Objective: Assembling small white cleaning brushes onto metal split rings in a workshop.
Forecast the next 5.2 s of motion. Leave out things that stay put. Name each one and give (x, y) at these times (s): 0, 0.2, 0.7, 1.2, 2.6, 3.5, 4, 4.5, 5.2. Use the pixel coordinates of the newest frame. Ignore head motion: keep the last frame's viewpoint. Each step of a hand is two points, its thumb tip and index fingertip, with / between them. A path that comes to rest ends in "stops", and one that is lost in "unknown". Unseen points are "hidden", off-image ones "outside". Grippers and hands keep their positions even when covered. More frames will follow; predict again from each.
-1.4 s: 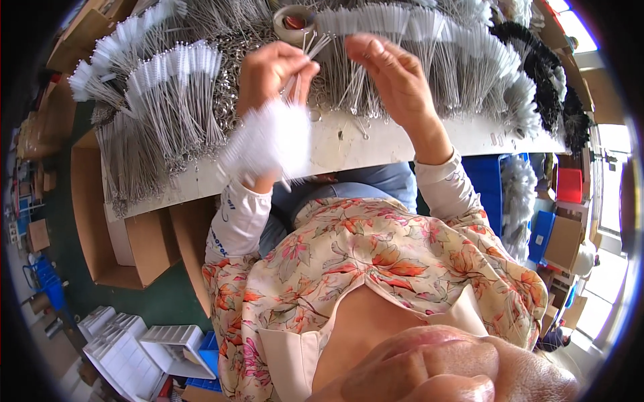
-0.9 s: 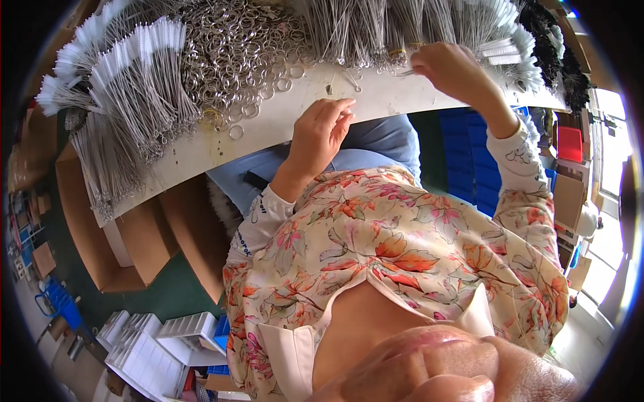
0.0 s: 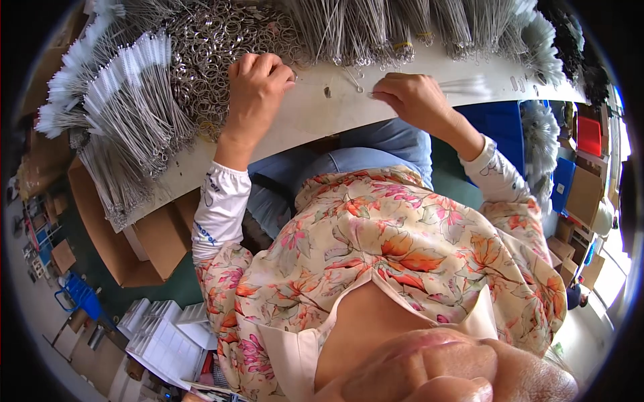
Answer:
small bunch of white wire cleaning brushes: (428, 91) (381, 84) (377, 89) (361, 101) (310, 108) (340, 102) (359, 102) (357, 98) (346, 101)
metal split ring: (292, 78) (293, 81) (291, 112) (283, 125) (282, 107) (255, 110) (295, 126) (291, 125) (283, 129)
left hand: (288, 79)/(288, 74) (282, 77)/(279, 77) (280, 109)/(287, 89) (285, 136)/(273, 102) (277, 124)/(266, 98) (262, 117)/(258, 94) (118, 151)/(115, 162) (122, 156)/(122, 161) (111, 164)/(112, 163)
right hand: (381, 94)/(380, 88) (343, 79)/(336, 80) (321, 134)/(306, 125) (307, 145)/(298, 139) (297, 105)/(290, 119) (296, 111)/(293, 109) (318, 123)/(302, 119) (314, 123)/(302, 119) (346, 19)/(340, 8)

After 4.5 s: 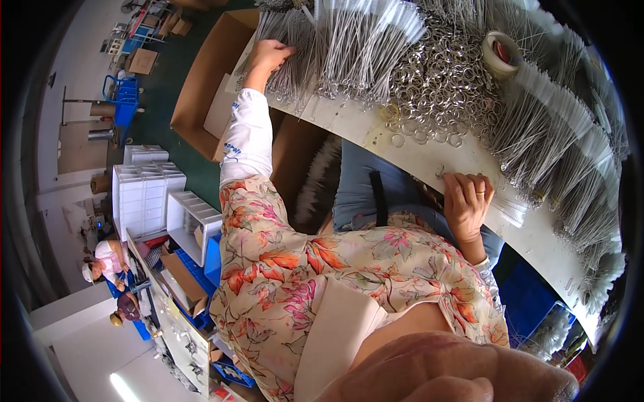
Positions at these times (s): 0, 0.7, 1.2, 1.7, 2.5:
left hand: (293, 50)/(287, 53) (278, 45)/(279, 45) (315, 23)/(307, 25) (315, 21)/(306, 23) (330, 3)/(335, 3)
right hand: (451, 185)/(450, 176) (533, 152)/(537, 143) (539, 102)/(542, 104) (603, 188)/(606, 190) (606, 242)/(603, 246)

